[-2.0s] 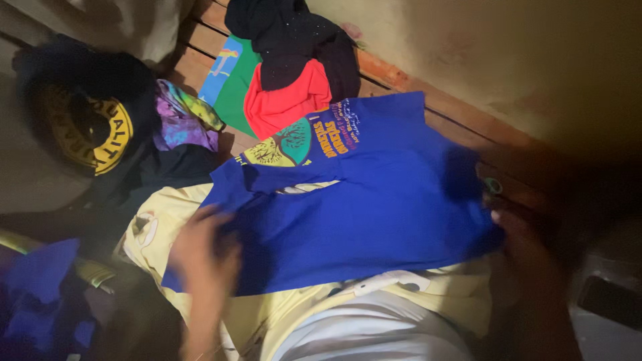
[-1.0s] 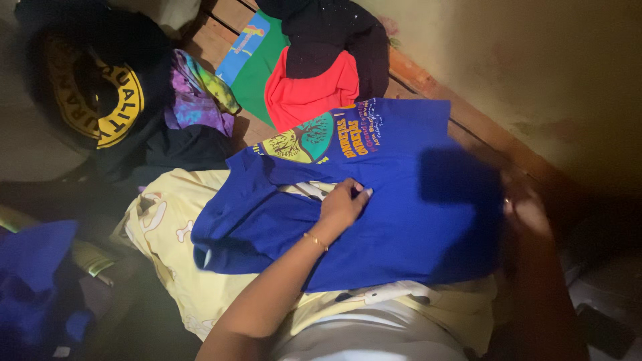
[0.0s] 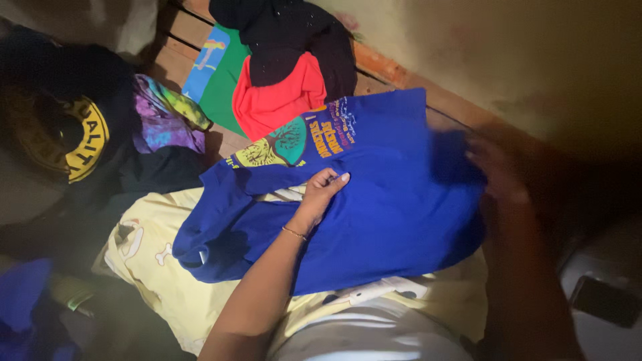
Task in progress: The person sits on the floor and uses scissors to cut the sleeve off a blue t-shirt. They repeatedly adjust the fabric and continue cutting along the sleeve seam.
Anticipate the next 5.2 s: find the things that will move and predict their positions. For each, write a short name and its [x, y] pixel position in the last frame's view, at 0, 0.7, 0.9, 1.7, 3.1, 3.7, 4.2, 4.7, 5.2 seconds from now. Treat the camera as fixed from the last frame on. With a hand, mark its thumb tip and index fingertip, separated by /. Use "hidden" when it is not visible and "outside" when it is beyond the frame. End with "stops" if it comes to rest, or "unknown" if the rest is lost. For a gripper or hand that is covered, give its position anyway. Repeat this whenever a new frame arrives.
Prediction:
blue t-shirt with tree print: [351, 196] [347, 195] [347, 195] [346, 196] [323, 191] [311, 117] [278, 30] [315, 97] [305, 106]
left hand: [346, 177]/[338, 181] [334, 167]/[325, 174] [333, 166]/[324, 172] [334, 166]/[322, 178] [204, 272]/[208, 249] [45, 136]/[43, 153] [17, 112]/[15, 113] [212, 156]/[208, 144] [202, 152]/[198, 143]
right hand: [478, 151]/[476, 136] [469, 154]/[465, 149] [465, 153]/[464, 140] [478, 137]/[484, 115] [452, 192]/[456, 166] [535, 69]/[544, 44] [551, 50]/[556, 25] [467, 136]/[461, 123] [236, 180]/[226, 154]

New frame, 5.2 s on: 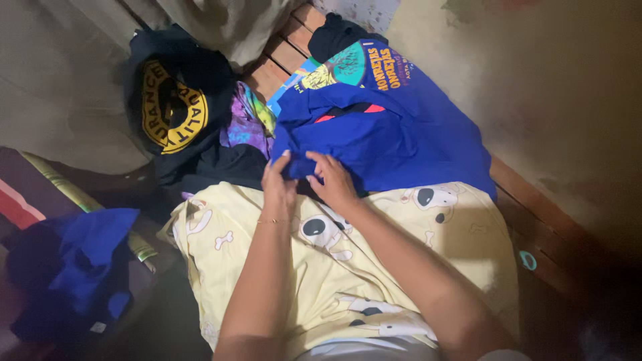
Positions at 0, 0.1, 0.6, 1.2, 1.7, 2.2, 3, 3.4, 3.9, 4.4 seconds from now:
blue t-shirt with tree print: [381, 128] [378, 128] [382, 124] [378, 119] [420, 170] [402, 168] [401, 171] [400, 172] [411, 174] [409, 174]
left hand: [287, 153]/[285, 148] [294, 158]/[290, 151] [287, 155]/[293, 144] [294, 153]/[293, 145] [313, 209]/[317, 199] [305, 230]/[309, 197] [302, 228]/[290, 201] [313, 228]/[329, 220] [295, 208]/[316, 196] [313, 213]/[314, 201]
right hand: [310, 180]/[309, 155] [308, 178]/[305, 158] [387, 166]/[372, 148] [467, 153]/[463, 146] [542, 221]/[541, 214] [430, 204]/[439, 174] [333, 239]/[309, 214] [326, 260]/[308, 231] [449, 233]/[456, 191] [503, 210]/[527, 187]

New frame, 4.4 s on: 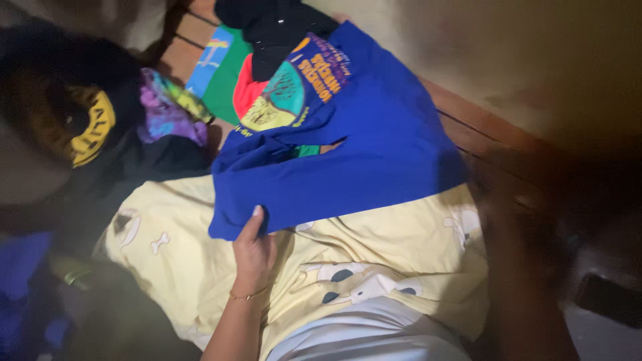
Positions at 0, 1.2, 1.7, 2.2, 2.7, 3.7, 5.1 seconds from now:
blue t-shirt with tree print: [351, 150] [334, 159] [341, 158] [340, 157] [340, 156] [350, 154] [345, 156]
teal-handled scissors: hidden [295, 272] [290, 265] [292, 259] [295, 258] [296, 252] [292, 242]
left hand: [253, 211]/[253, 196] [254, 222]/[260, 212] [272, 230]/[280, 231] [272, 231]/[282, 228] [273, 230]/[280, 229] [288, 243]/[289, 242] [288, 249]/[290, 253]
right hand: [450, 169]/[471, 142] [290, 279]/[283, 280] [274, 271]/[276, 274] [277, 266]/[279, 264] [279, 267]/[283, 268] [281, 258]/[282, 261] [276, 248]/[278, 256]

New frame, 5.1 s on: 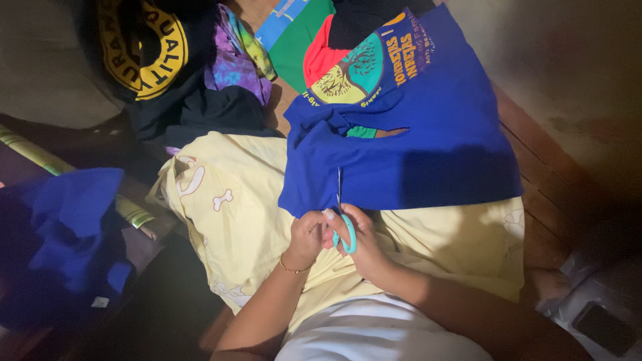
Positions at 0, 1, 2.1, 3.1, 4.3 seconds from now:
blue t-shirt with tree print: [406, 135] [407, 135] [408, 136] [407, 133] [421, 129]
teal-handled scissors: [341, 211] [342, 200] [342, 198] [339, 197] [401, 182]
left hand: [328, 217]/[329, 222] [327, 220]/[331, 219] [327, 223]/[332, 222] [320, 222]/[324, 221] [314, 170]/[337, 170]
right hand: [330, 213]/[327, 222] [331, 200]/[331, 210] [327, 196]/[330, 211] [323, 198]/[327, 208] [392, 189]/[402, 170]

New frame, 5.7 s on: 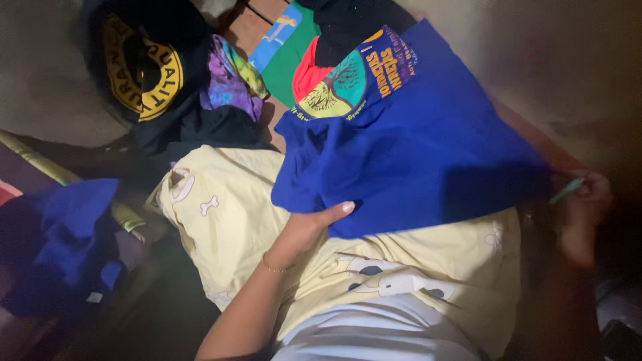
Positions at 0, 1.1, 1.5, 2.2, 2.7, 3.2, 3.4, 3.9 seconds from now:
blue t-shirt with tree print: [406, 145] [389, 152] [395, 153] [391, 148] stops
teal-handled scissors: [566, 191] [488, 223] [365, 272] [352, 255] [351, 256] [351, 257] [350, 265] [341, 243]
left hand: [348, 207]/[342, 173] [335, 226]/[344, 180] [333, 232]/[343, 182] [332, 232]/[337, 186] [334, 231]/[337, 190] [334, 231]/[334, 190] [307, 196]/[326, 178] [293, 183]/[314, 179]
right hand: [516, 183]/[520, 185] [458, 211]/[460, 192] [365, 275]/[347, 282] [343, 259]/[335, 261] [343, 259]/[334, 261] [343, 261]/[333, 264] [341, 272]/[334, 273] [333, 249]/[326, 252]

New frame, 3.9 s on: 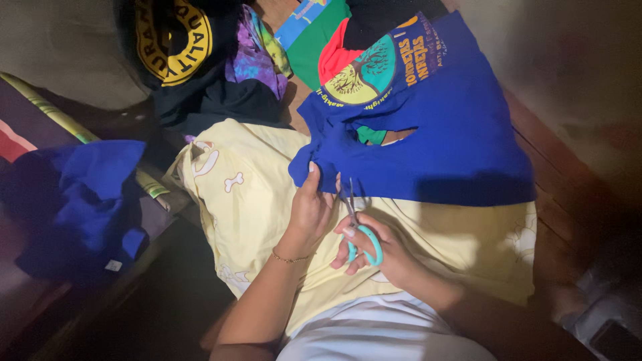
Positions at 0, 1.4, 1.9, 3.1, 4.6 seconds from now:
teal-handled scissors: [357, 226] [344, 197] [346, 189] [342, 188] [546, 223]
left hand: [312, 162]/[332, 159] [319, 173]/[338, 191] [326, 179]/[339, 192] [320, 179]/[332, 192] [336, 178]/[335, 151]
right hand: [350, 230]/[340, 234] [334, 200]/[333, 201] [334, 191]/[337, 196] [327, 190]/[330, 192] [588, 208]/[608, 211]

